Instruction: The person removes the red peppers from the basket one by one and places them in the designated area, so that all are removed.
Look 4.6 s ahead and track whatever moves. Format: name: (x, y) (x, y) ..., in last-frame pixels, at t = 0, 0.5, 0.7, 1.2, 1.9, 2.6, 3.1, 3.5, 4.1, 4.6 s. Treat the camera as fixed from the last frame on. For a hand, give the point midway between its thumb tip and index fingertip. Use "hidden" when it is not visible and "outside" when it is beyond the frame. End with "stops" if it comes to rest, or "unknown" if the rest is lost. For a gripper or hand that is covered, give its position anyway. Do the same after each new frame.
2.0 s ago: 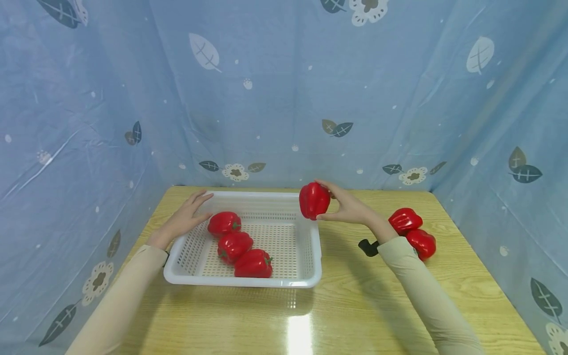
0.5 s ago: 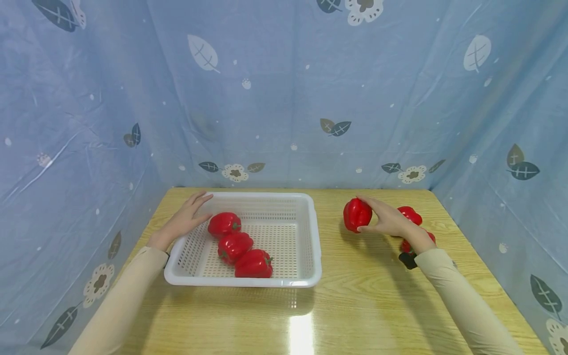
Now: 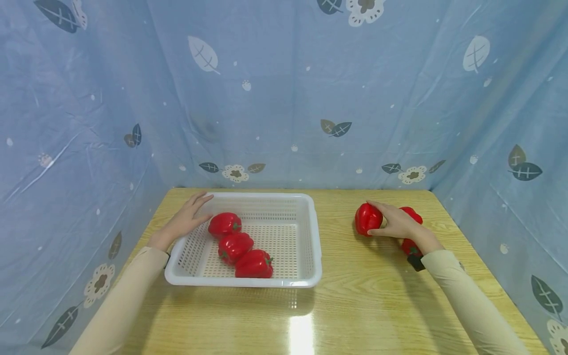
right hand: (370, 218) (375, 218) (376, 219) (378, 218) (372, 212) (348, 203) (324, 204) (308, 209) (287, 217) (273, 229)

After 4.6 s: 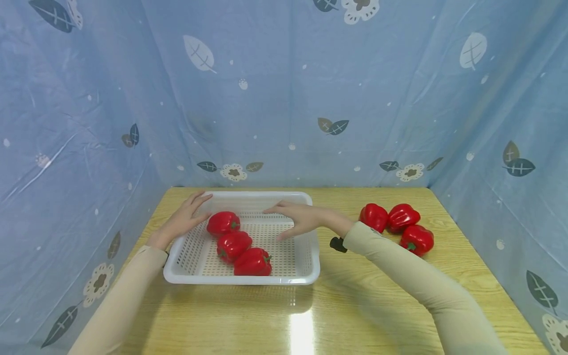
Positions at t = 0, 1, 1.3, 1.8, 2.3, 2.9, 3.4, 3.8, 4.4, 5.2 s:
red bell pepper: (252, 263) (252, 263) (252, 263) (252, 263) (253, 260) (257, 253) (262, 246) (268, 238) (282, 226) (304, 216)
right hand: (271, 227) (259, 252) (258, 256) (257, 261) (259, 260) (264, 253) (269, 245) (277, 235) (292, 226) (315, 215)

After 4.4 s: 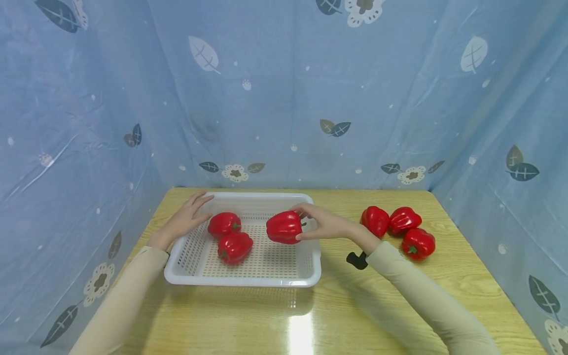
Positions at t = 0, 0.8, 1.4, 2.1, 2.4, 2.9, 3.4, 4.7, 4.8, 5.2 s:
red bell pepper: (284, 227) (305, 217) (318, 217) (336, 224) (345, 228) (359, 236) (370, 244) (378, 252) stops
right hand: (294, 227) (317, 216) (331, 216) (350, 223) (360, 226) (375, 237) (384, 245) (396, 251) stops

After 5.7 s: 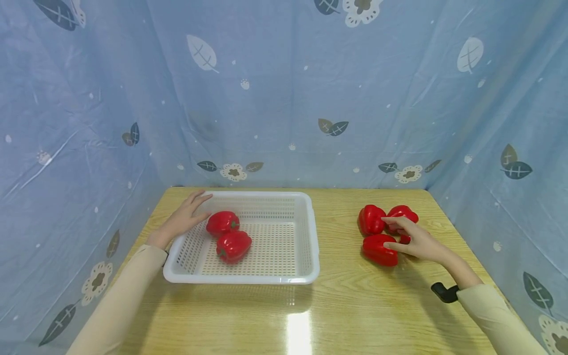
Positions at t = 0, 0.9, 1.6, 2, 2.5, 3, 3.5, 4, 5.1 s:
right hand: (387, 235) (350, 217) (319, 211) (304, 209) (283, 206) (264, 210) (250, 219) (238, 229) (230, 246)

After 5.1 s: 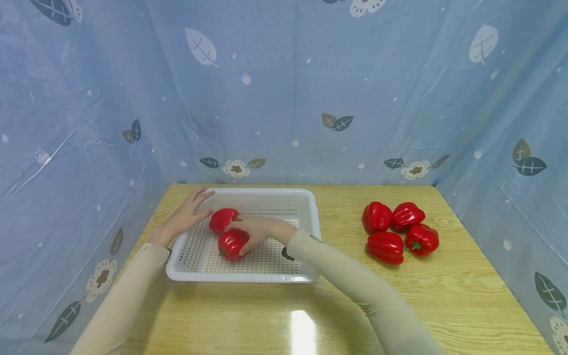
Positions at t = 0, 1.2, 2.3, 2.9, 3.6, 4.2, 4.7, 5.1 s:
red bell pepper: (234, 243) (232, 236) (250, 216) (269, 203) (297, 192) (325, 189) (338, 193) (344, 200)
right hand: (232, 245) (231, 237) (251, 216) (273, 202) (304, 192) (332, 188) (347, 193) (351, 199)

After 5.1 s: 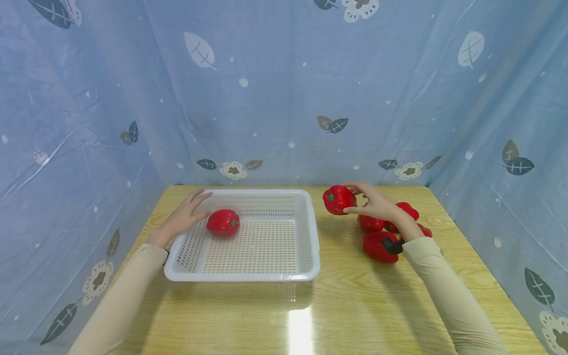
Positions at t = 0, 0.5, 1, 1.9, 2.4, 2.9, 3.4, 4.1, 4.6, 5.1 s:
red bell pepper: (340, 199) (340, 207) (340, 213) stops
right hand: (346, 198) (344, 206) (343, 211) (340, 214) (338, 206) (325, 193) (308, 186) (278, 189) (264, 195) (249, 203)

